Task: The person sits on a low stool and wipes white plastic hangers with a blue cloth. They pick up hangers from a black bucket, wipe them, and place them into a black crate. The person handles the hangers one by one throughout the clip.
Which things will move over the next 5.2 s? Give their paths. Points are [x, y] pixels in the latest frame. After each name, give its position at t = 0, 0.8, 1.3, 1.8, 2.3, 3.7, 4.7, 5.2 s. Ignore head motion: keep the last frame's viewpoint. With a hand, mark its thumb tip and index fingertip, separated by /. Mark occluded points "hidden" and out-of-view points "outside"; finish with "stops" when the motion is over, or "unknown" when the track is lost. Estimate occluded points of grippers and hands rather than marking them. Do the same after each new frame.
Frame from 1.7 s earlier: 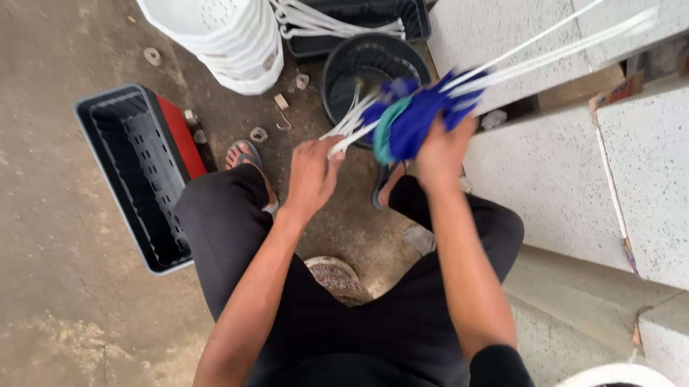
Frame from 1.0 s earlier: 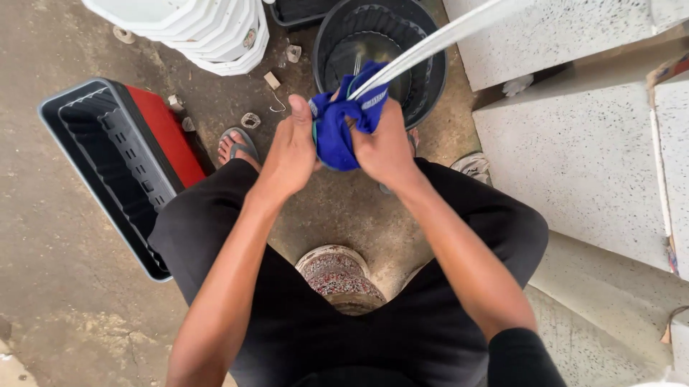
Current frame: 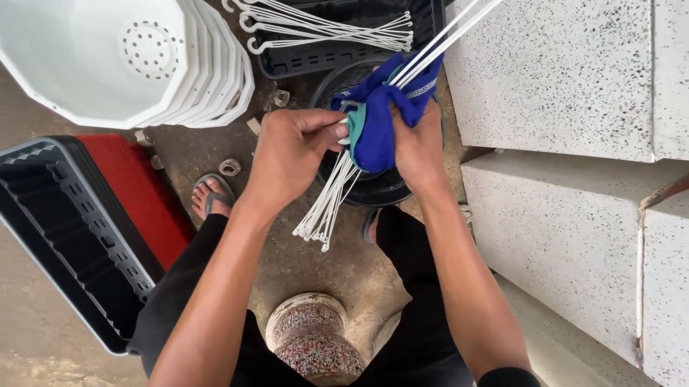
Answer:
blue and teal cloth: [385, 111] [378, 121] [375, 119] [381, 111] [382, 113] [373, 112] stops
white plastic hanger: [433, 52] [399, 43] [400, 15] outside outside [430, 27] [450, 18] [467, 19]
left hand: [344, 125]/[355, 115] [354, 97]/[359, 85] [356, 94]/[358, 80] [360, 104]/[366, 85] [356, 105]/[367, 92] [335, 94]/[347, 83] [340, 98]/[350, 86] [343, 93]/[356, 92]
right hand: [391, 90]/[376, 87] [367, 108]/[369, 109] [363, 122]/[370, 108] [370, 110]/[382, 116] [367, 102]/[371, 113] [383, 87]/[370, 93] [382, 99]/[378, 86] [376, 87]/[362, 72]

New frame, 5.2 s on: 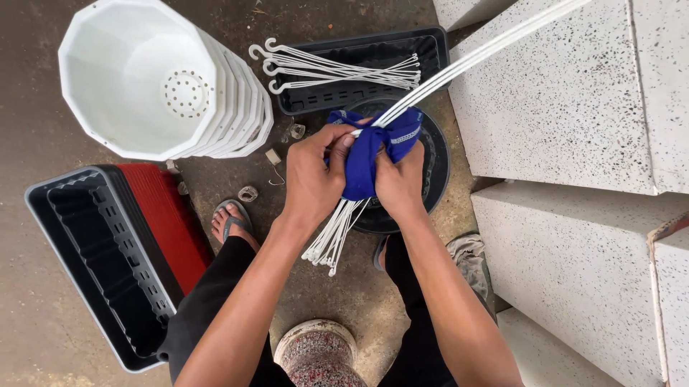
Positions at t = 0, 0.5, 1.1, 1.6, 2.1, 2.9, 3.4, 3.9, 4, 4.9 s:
blue and teal cloth: [375, 148] [372, 151] [338, 182] [315, 204] [370, 170] [397, 157] [354, 167] [403, 152] [401, 153] [365, 173]
white plastic hanger: [454, 70] [424, 68] [348, 85] [315, 102] [318, 102] [340, 77] hidden hidden hidden hidden
bunch of white plastic hangers: [347, 210] [347, 210] [347, 210] [347, 210] [347, 210] [347, 210] [347, 210] [344, 207] [344, 207] [365, 222]
left hand: [347, 131]/[359, 130] [336, 130]/[343, 121] [346, 121]/[363, 127] [333, 119]/[338, 109] [300, 138]/[289, 147] [343, 112]/[334, 86] [332, 175]/[340, 177] [326, 232]/[321, 234] [342, 242]/[331, 236] [353, 189]/[344, 182]
right hand: [377, 126]/[365, 113] [364, 131]/[361, 133] [338, 174]/[329, 172] [312, 190]/[305, 184] [363, 170]/[370, 147] [400, 142]/[400, 120] [360, 165]/[354, 169] [411, 145]/[410, 147] [408, 148]/[416, 155] [374, 176]/[371, 168]

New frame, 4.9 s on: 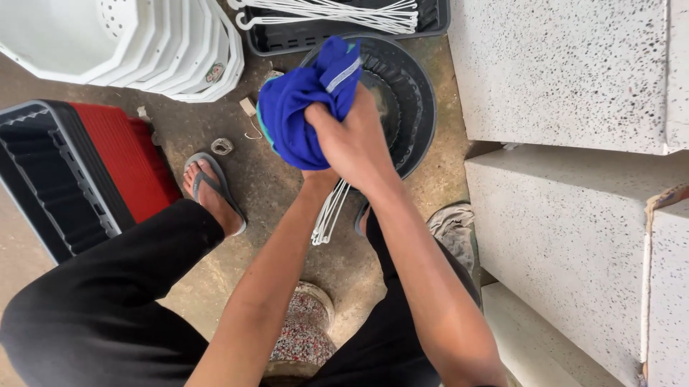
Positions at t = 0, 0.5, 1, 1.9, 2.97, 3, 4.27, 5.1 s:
blue and teal cloth: [306, 108] [313, 115] [333, 113] [386, 82] [336, 66] [336, 68] [379, 62] [382, 53]
white plastic hanger: hidden hidden [333, 170] [337, 112] [249, 125] [248, 129] [237, 123] [252, 115]
left hand: [329, 146]/[320, 138] [327, 151]/[325, 133] [322, 161]/[322, 136] [330, 133]/[354, 123] [290, 80]/[299, 91] [292, 81]/[299, 94] [310, 79]/[315, 91] [301, 71]/[313, 89]
right hand: [315, 111]/[314, 102] [326, 115]/[318, 96] [342, 116]/[338, 100] [388, 77]/[395, 53] [312, 71]/[328, 34] [314, 74]/[329, 36] [360, 58]/[388, 25] [409, 19]/[401, 9]

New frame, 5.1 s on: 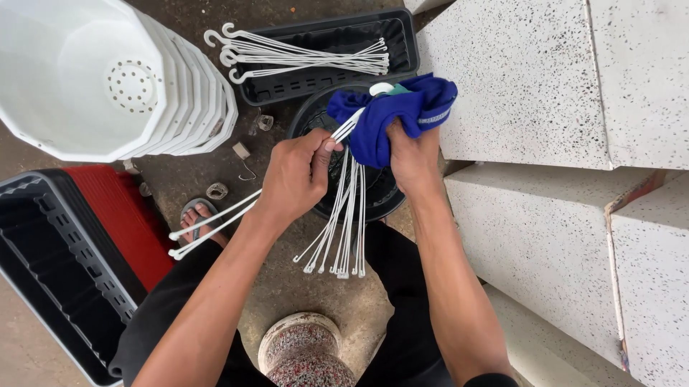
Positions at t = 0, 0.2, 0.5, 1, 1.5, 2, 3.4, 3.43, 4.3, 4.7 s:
blue and teal cloth: [394, 116] [405, 121] [402, 105] [383, 114] [366, 120] [389, 120] [368, 123] [368, 124] [378, 119] [370, 124]
white plastic hanger: [286, 177] [292, 176] [283, 178] [283, 193] [270, 187] [271, 193] [281, 180] [280, 181] [264, 191] [259, 188]
left hand: [329, 138]/[338, 150] [332, 141]/[343, 154] [331, 141]/[338, 151] [335, 134]/[342, 151] [323, 133]/[325, 148] [336, 142]/[336, 152] [324, 136]/[331, 151] [324, 134]/[331, 150] [333, 142]/[330, 152] [329, 137]/[323, 149]
right hand: [417, 92]/[406, 81] [410, 93]/[405, 80] [401, 99]/[404, 82] [381, 103]/[383, 86] [362, 101]/[361, 97] [359, 114]/[373, 107] [363, 110]/[364, 102] [361, 113]/[362, 103] [368, 101]/[372, 124] [367, 104]/[371, 127]

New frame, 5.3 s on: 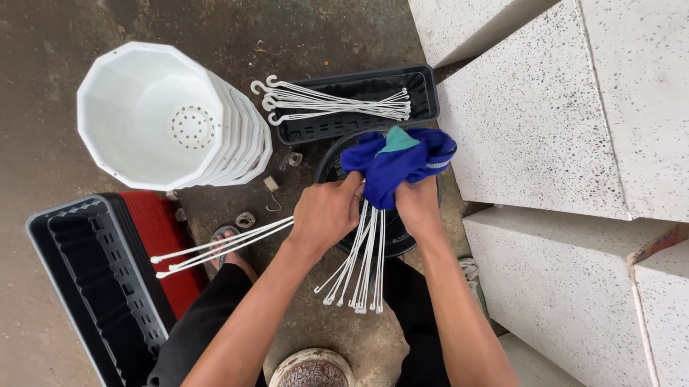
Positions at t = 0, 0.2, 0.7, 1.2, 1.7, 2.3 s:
blue and teal cloth: [398, 161] [405, 165] [398, 159] [402, 166] [407, 195] outside
white plastic hanger: [282, 224] [295, 222] [297, 212] [302, 213] [317, 228] outside
left hand: [361, 185]/[355, 195] [364, 190]/[358, 201] [355, 176]/[350, 192] [362, 178]/[356, 195] [358, 204]/[354, 231] outside
right hand: [406, 156]/[411, 145] [408, 154]/[405, 142] [407, 159]/[404, 147] [382, 173]/[386, 156] [382, 213]/[389, 183] outside

